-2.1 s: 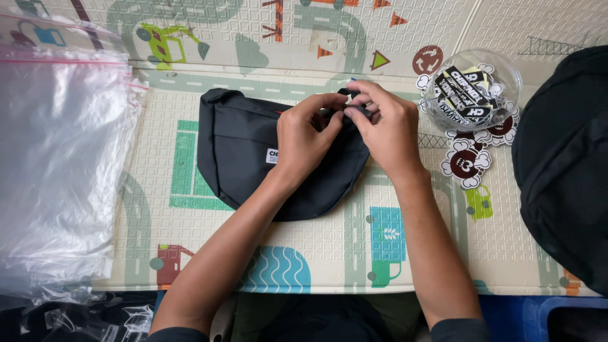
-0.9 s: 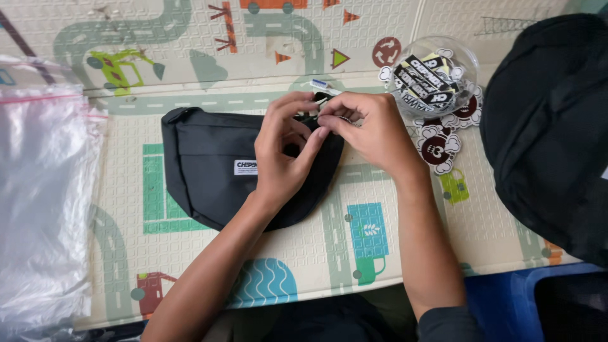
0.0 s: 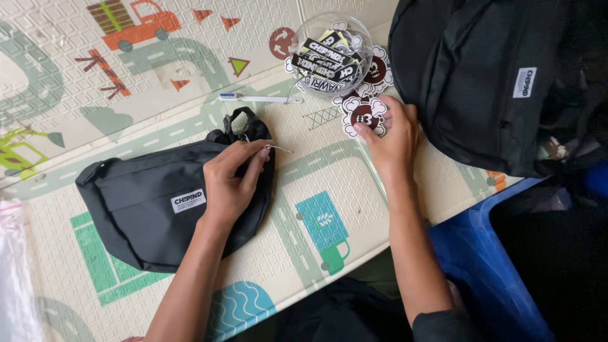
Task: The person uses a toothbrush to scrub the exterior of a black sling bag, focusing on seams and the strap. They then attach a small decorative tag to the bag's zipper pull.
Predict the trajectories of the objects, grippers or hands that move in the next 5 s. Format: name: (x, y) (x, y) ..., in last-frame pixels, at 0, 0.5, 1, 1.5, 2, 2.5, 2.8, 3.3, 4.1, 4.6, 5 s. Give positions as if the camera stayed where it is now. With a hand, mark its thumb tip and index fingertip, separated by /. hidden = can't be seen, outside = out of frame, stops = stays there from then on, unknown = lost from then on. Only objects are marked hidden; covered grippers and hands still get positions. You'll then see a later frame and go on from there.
brown skull-and-crossbones tag: (363, 116) (363, 111) (338, 102) (264, 129) (259, 139) (257, 141) (249, 144) (248, 147) stops
thin white tag string: (275, 147) (259, 140) (239, 134) (216, 124) (220, 126) (213, 125) (225, 127) (222, 128) stops
left hand: (263, 149)/(270, 143) (250, 143)/(253, 141) (232, 141)/(237, 142) (213, 132)/(213, 127) (219, 133)/(216, 127) (213, 131)/(214, 123) (221, 134)/(220, 126) stops
right hand: (357, 126)/(383, 99) (371, 108)/(387, 98) (348, 83)/(354, 75) (259, 116)/(248, 109) (252, 127)/(241, 112) (250, 126)/(247, 119) (244, 133)/(244, 123) (241, 136)/(240, 123) (242, 134)/(238, 110) (244, 141)/(229, 120) (246, 135)/(237, 106)

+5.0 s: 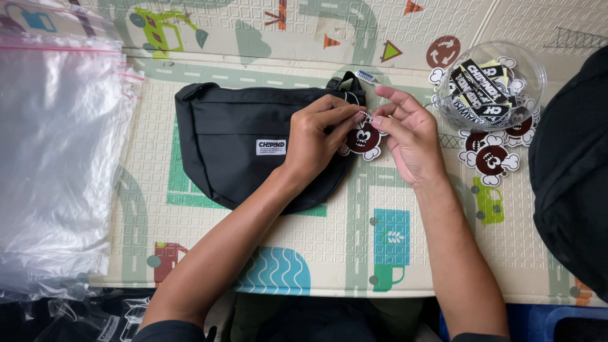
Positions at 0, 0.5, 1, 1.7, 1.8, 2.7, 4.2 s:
brown skull-and-crossbones tag: (362, 137) (362, 136) (365, 137) (363, 142) (362, 141) (361, 141) (360, 149)
right hand: (373, 122)/(379, 90) (373, 119)/(388, 83) (377, 121)/(380, 98) (373, 115)/(386, 83) (373, 113)/(387, 80) (371, 120)/(391, 71) (369, 116)/(389, 71)

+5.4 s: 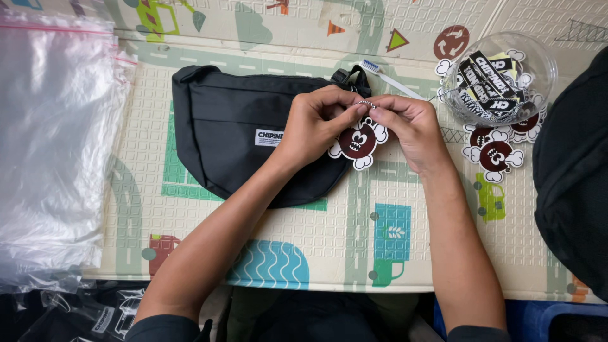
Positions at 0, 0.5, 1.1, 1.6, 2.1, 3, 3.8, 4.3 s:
black sling bag: (261, 137) (261, 137) (261, 137) (261, 137) (261, 137) (261, 137) (279, 139) (278, 138)
brown skull-and-crossbones tag: (358, 141) (361, 137) (360, 130) (360, 132) (362, 132) (361, 135) (370, 140) (365, 148)
thin white tag string: (364, 103) (364, 100) (361, 93) (361, 99) (361, 97) (368, 96) (387, 118) (383, 99)
left hand: (363, 107)/(365, 102) (366, 106)/(367, 97) (360, 99)/(360, 90) (361, 100)/(361, 92) (362, 104)/(367, 97) (362, 113)/(368, 82) (376, 112)/(387, 117) (384, 121)/(388, 119)
right hand: (368, 110)/(364, 109) (372, 108)/(373, 103) (372, 111)/(371, 106) (377, 110)/(372, 102) (366, 108)/(369, 102) (381, 95)/(381, 93) (398, 110)/(402, 110) (387, 94)/(383, 95)

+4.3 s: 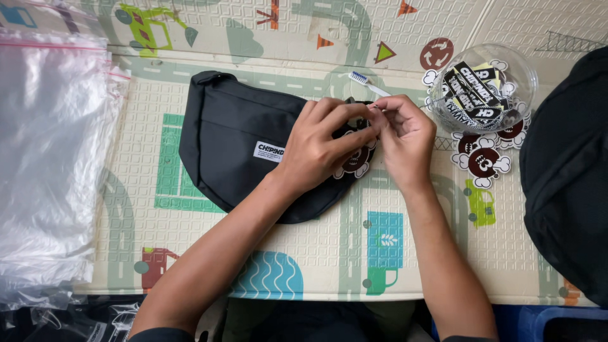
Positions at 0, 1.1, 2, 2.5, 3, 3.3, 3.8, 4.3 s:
brown skull-and-crossbones tag: (355, 158) (343, 142) (365, 144) (357, 148) (354, 148) (356, 150) (367, 143) (373, 153)
thin white tag string: (371, 110) (357, 115) (367, 114) (362, 116) (358, 116) hidden hidden hidden
left hand: (372, 132)/(376, 130) (352, 111)/(350, 105) (356, 129)/(365, 119) (352, 123)/(352, 122) (348, 115)/(353, 111) (350, 115)/(356, 108) (351, 123)/(359, 104) (314, 114)/(310, 107)
right hand: (375, 105)/(372, 106) (365, 119)/(364, 122) (369, 116)/(375, 111) (364, 119)/(372, 108) (358, 115)/(363, 112) (358, 116)/(361, 112) (384, 110)/(390, 107) (371, 131)/(375, 121)

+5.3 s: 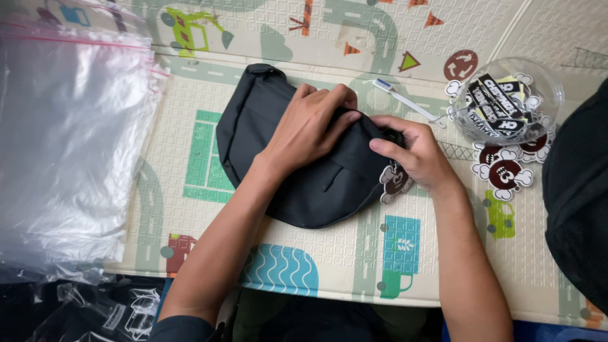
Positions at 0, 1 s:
black sling bag: (306, 154) (328, 160)
left hand: (359, 116)/(352, 107) (307, 113)/(291, 95)
right hand: (369, 142)/(364, 124) (397, 126)/(394, 116)

